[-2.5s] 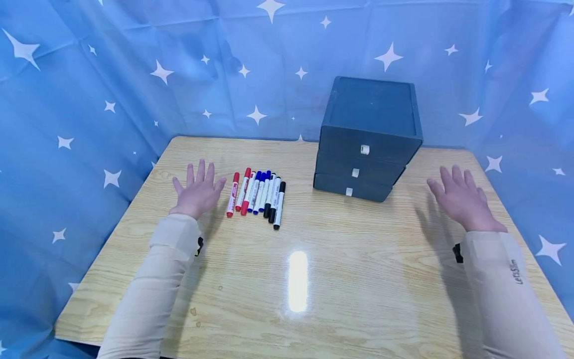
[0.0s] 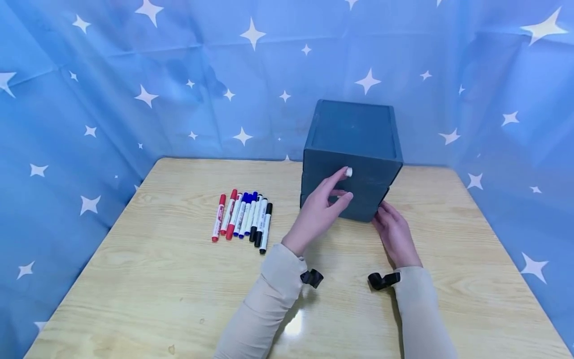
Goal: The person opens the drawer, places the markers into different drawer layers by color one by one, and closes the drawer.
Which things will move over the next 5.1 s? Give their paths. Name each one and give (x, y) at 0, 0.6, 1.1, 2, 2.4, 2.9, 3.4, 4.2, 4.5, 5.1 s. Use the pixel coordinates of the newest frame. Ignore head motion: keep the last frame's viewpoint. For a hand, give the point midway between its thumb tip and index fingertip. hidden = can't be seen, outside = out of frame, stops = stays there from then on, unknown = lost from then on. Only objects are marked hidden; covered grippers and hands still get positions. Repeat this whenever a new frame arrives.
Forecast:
dark blue plastic drawer with white handle: (351, 171) (351, 171) (351, 172) (351, 182) (351, 186) stops
left hand: (356, 183) (361, 184) (357, 185) (357, 193) (357, 198) (354, 206) (347, 206) (228, 203) (224, 213) (223, 219)
right hand: (387, 204) (386, 203) (385, 206) (386, 207) (384, 208) (385, 206) (386, 202) (392, 191) (397, 189) (402, 181)

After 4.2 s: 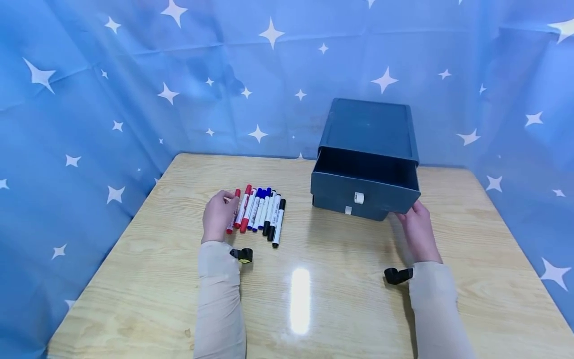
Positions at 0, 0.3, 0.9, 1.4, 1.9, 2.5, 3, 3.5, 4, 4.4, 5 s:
white marker with red cap: (234, 210) (233, 211) (230, 211) (228, 211) (224, 205) (225, 182) (261, 171) (286, 170) (299, 154) (336, 149) (356, 164)
left hand: (243, 197) (239, 207) (238, 213) (236, 215) (232, 209) (234, 185) (270, 170) (290, 158) (295, 129) (319, 131) (354, 149)
right hand: (407, 191) (412, 189) (417, 180) (423, 174) (428, 169) stops

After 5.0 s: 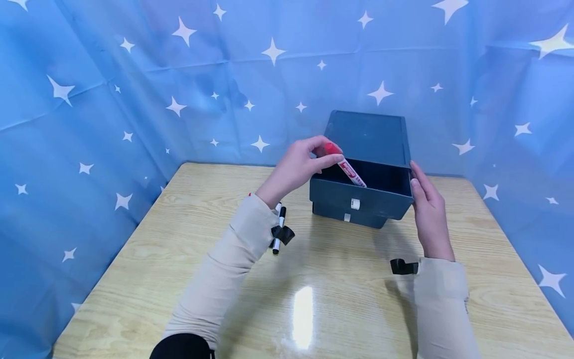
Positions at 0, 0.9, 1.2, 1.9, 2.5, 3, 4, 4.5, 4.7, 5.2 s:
white marker with red cap: (347, 169) (356, 181) (356, 184) hidden hidden hidden hidden hidden hidden hidden
left hand: (349, 156) (345, 175) (344, 178) (343, 182) (345, 181) (338, 165) (271, 190) (251, 200) (249, 205) (244, 218)

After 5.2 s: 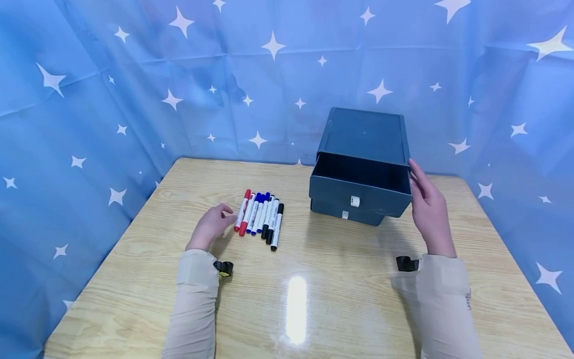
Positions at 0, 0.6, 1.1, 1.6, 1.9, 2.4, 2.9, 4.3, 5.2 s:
white marker with red cap: (242, 210) (243, 209) (233, 212) (227, 209) (231, 201) (234, 188) (239, 188) (318, 161) (344, 172)
left hand: (241, 215) (246, 221) (229, 227) (227, 220) (227, 211) (227, 199) (232, 197) (304, 151) (337, 158)
right hand: (419, 172) (418, 169) (417, 166) (417, 165) (418, 164) (418, 162) (419, 160) unknown

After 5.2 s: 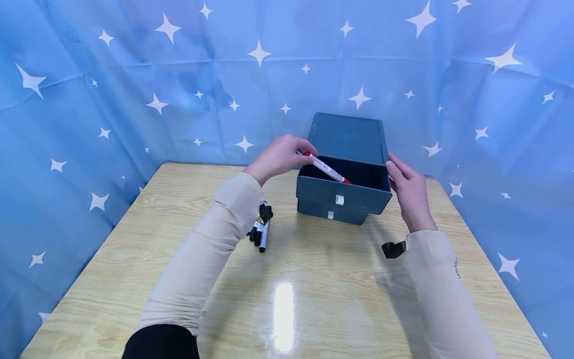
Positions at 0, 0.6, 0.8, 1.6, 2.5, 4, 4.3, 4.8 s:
left hand: (322, 159) (322, 168) (323, 168) (288, 152) (237, 194) (240, 218) (238, 225) (232, 227)
right hand: (397, 159) (397, 161) (397, 161) (397, 168) (384, 191) (375, 214) stops

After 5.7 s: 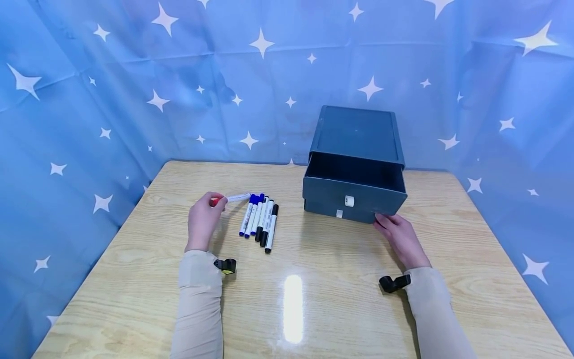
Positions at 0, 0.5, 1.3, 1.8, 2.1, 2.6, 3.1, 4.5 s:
white marker with red cap: (231, 199) (230, 196) (236, 190) (244, 182) (251, 178) (259, 168) (277, 162) (344, 165)
left hand: (231, 198) (229, 192) (233, 187) (236, 182) (238, 179) (245, 177) (257, 170) (332, 149)

